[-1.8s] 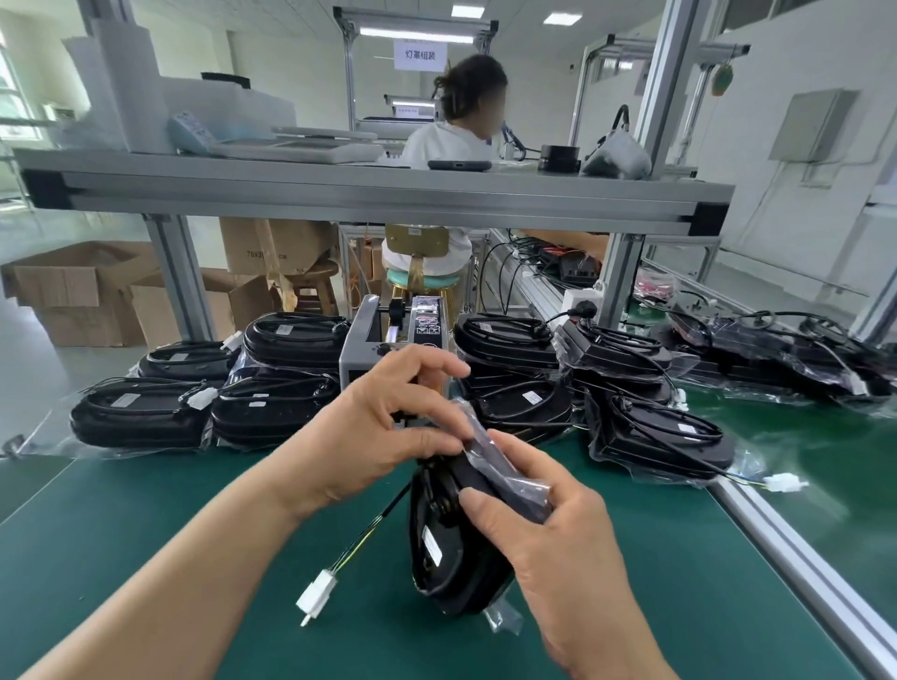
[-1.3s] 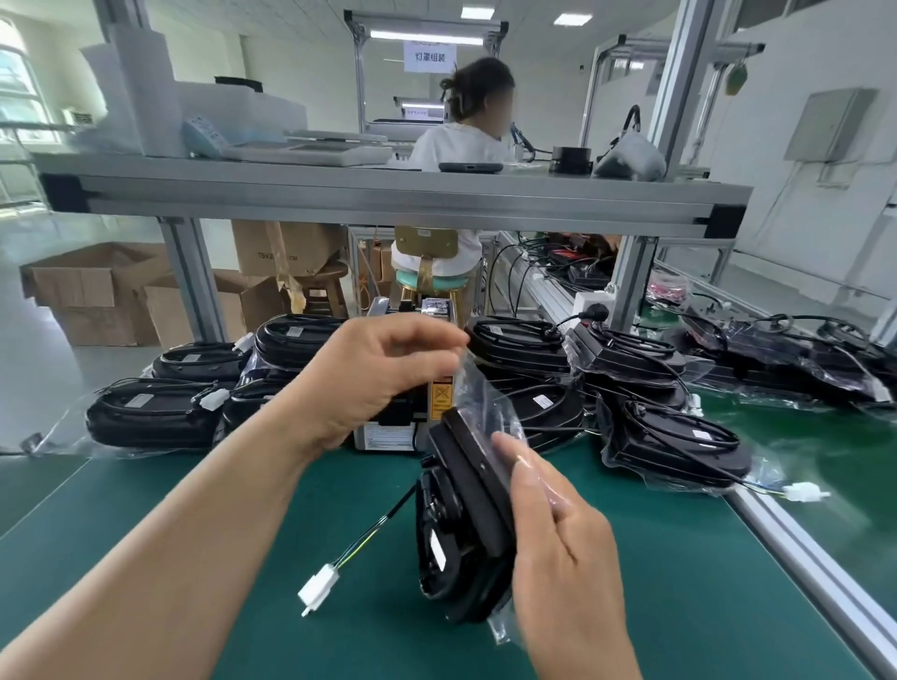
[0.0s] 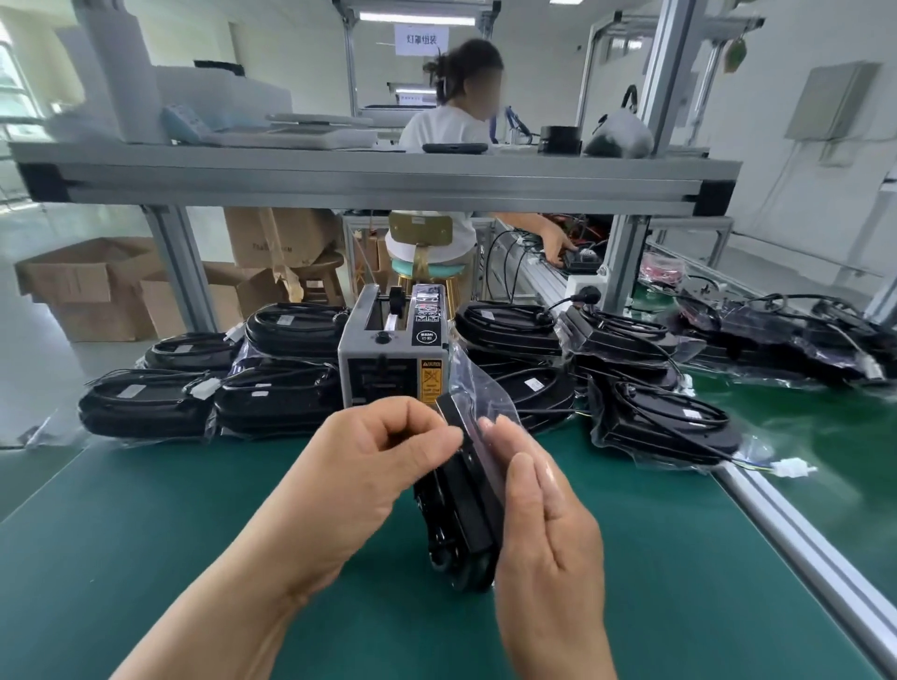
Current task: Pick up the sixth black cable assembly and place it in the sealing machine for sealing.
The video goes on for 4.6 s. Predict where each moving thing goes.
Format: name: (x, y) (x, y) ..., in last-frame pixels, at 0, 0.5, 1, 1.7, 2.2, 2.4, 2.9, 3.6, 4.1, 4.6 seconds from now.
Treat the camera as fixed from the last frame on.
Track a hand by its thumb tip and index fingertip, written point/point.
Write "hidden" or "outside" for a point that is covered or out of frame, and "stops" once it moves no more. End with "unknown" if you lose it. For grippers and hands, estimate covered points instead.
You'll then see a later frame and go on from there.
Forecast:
black cable assembly in clear plastic: (460, 494) (462, 503) (460, 507) (458, 504) (463, 506) (456, 493) (418, 516) (436, 530) (432, 519) (438, 525)
left hand: (468, 435)/(454, 456) (465, 459)/(455, 479) (459, 465)/(443, 483) (465, 457)/(431, 449) (476, 477)/(444, 435) (471, 485)/(452, 406) (463, 552)/(433, 451) (469, 608)/(447, 505) (375, 390)/(382, 399) (383, 373)/(377, 375)
right hand: (521, 460)/(486, 424) (514, 464)/(480, 428) (512, 474)/(477, 428) (514, 462)/(477, 428) (530, 466)/(491, 423) (521, 480)/(493, 433) (473, 570)/(470, 485) (428, 564)/(466, 511) (469, 532)/(464, 486) unknown

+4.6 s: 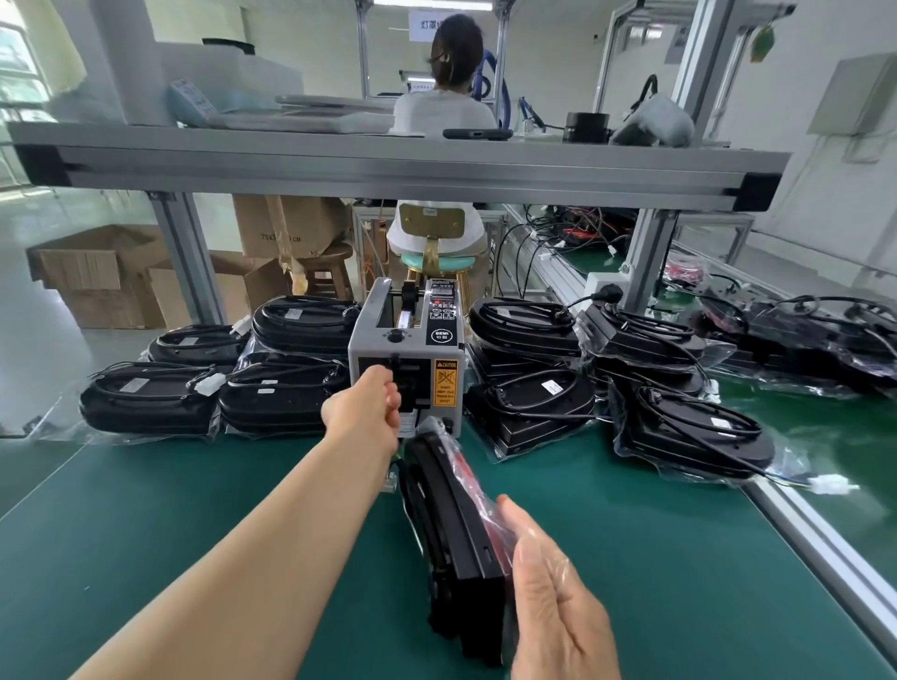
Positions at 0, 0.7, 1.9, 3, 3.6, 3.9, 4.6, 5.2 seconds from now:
black cable assembly in clear plastic: (455, 548) (466, 562) (461, 559) (471, 562) (481, 542) (477, 532) (481, 530) (481, 541)
left hand: (394, 374)/(388, 376) (499, 545)/(477, 551) (490, 555)/(450, 521) (494, 553)/(455, 532) (511, 552)/(473, 523) (411, 410)/(412, 424) (404, 382)/(403, 384) (480, 423)/(475, 448)

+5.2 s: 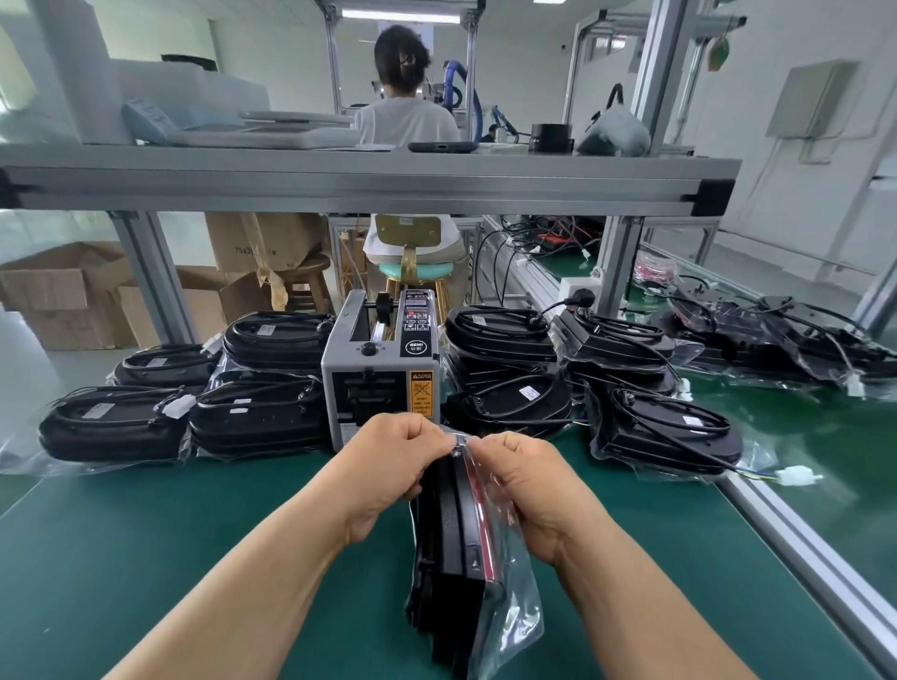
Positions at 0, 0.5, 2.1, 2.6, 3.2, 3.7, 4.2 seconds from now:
black cable assembly in clear plastic: (460, 554) (446, 555) (461, 572) (458, 584) (451, 647) (256, 619) (79, 417)
left hand: (456, 434)/(450, 460) (454, 439)/(440, 458) (468, 459)/(450, 431) (445, 478)/(437, 450) (368, 563)/(350, 533) (220, 553)/(259, 561) (60, 409)/(97, 423)

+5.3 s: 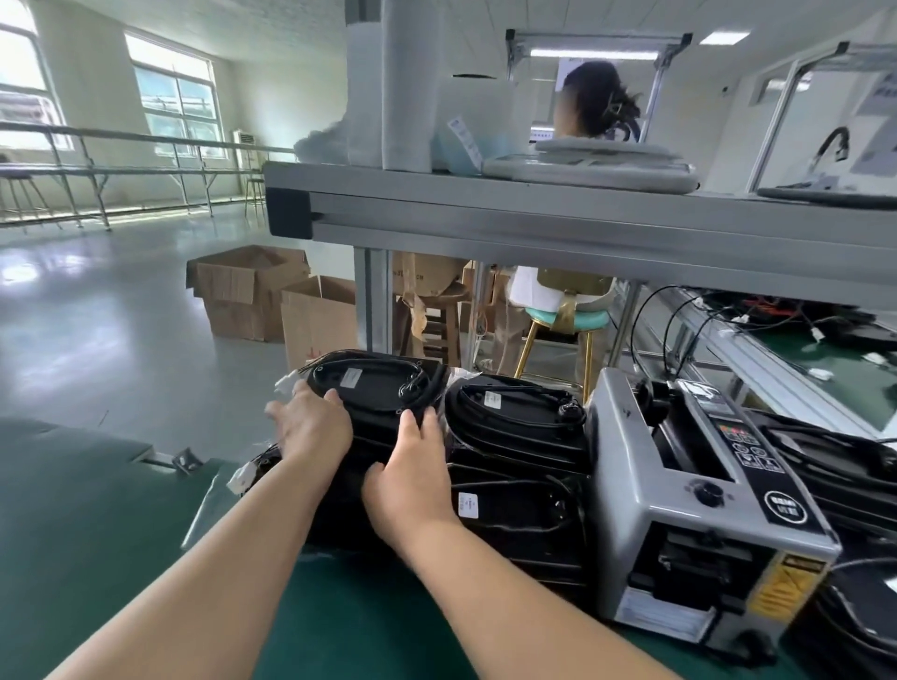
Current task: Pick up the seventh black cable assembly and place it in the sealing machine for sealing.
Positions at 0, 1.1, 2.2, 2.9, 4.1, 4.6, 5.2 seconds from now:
black cable assembly in clear plastic: (373, 388) (406, 431) stops
left hand: (326, 391)/(308, 397) outside outside unknown
right hand: (383, 464)/(409, 403) outside outside outside unknown

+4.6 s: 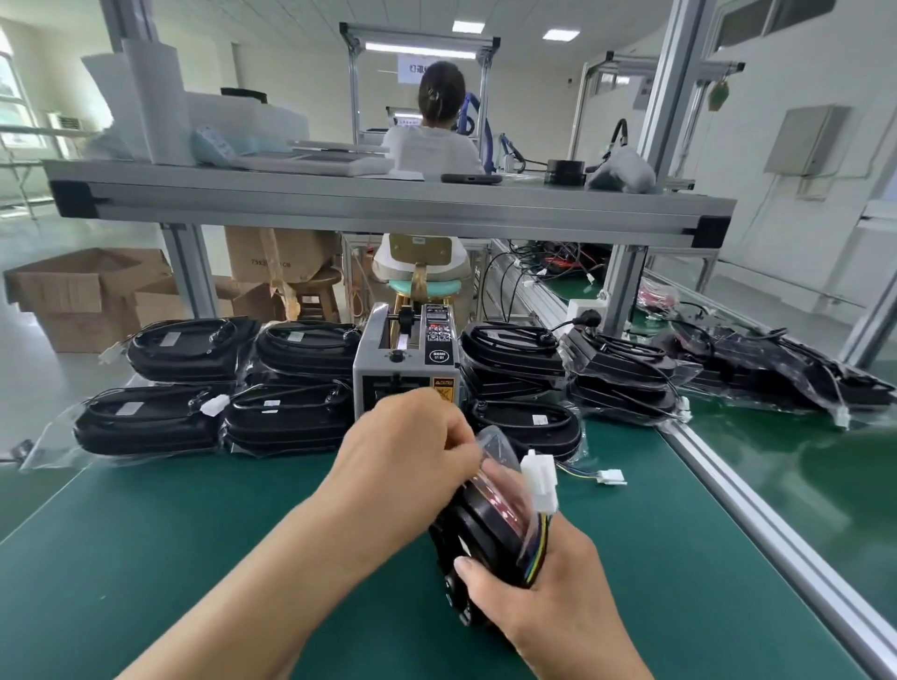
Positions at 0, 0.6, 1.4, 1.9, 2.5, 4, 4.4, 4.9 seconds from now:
black cable assembly in clear plastic: (488, 533) (525, 518) (519, 505) (525, 527) (509, 542) (506, 542) (503, 540) (494, 543)
left hand: (489, 444)/(467, 461) (374, 372)/(381, 385) (396, 395)/(389, 398) (509, 453)/(484, 462) (505, 467)/(497, 485) (492, 510)/(475, 509) (474, 493)/(458, 477) (473, 467)/(445, 504)
right hand: (461, 575)/(466, 481) (507, 522)/(511, 459) (495, 497)/(511, 438) (496, 547)/(497, 467) (490, 557)/(491, 475) (466, 596)/(485, 484) (470, 593)/(483, 483) (464, 583)/(477, 480)

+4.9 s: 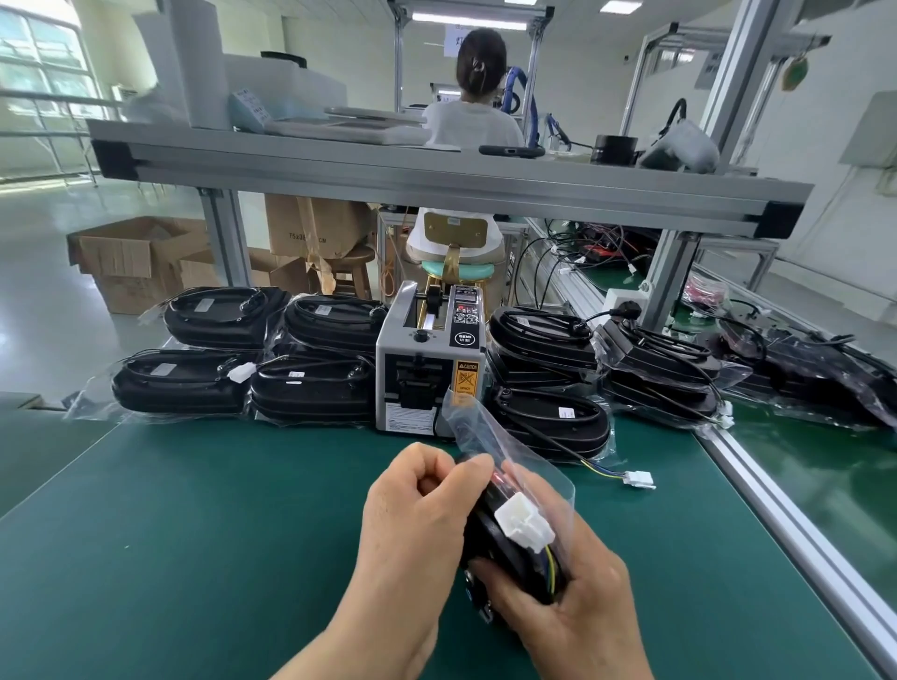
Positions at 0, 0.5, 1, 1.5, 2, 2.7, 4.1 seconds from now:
black cable assembly in clear plastic: (507, 540) (492, 493) (510, 534) (521, 526) (527, 512) (532, 531) (531, 529)
left hand: (492, 456)/(459, 493) (515, 540)/(475, 476) (532, 652)/(498, 609) (483, 517)/(477, 523) (423, 375)/(420, 378) (567, 512)/(551, 522) (544, 505)/(531, 501)
right hand: (473, 575)/(494, 470) (475, 618)/(519, 457) (576, 584)/(559, 526) (535, 563)/(558, 510) (543, 561)/(561, 508) (544, 577)/(569, 509) (538, 568)/(561, 512)

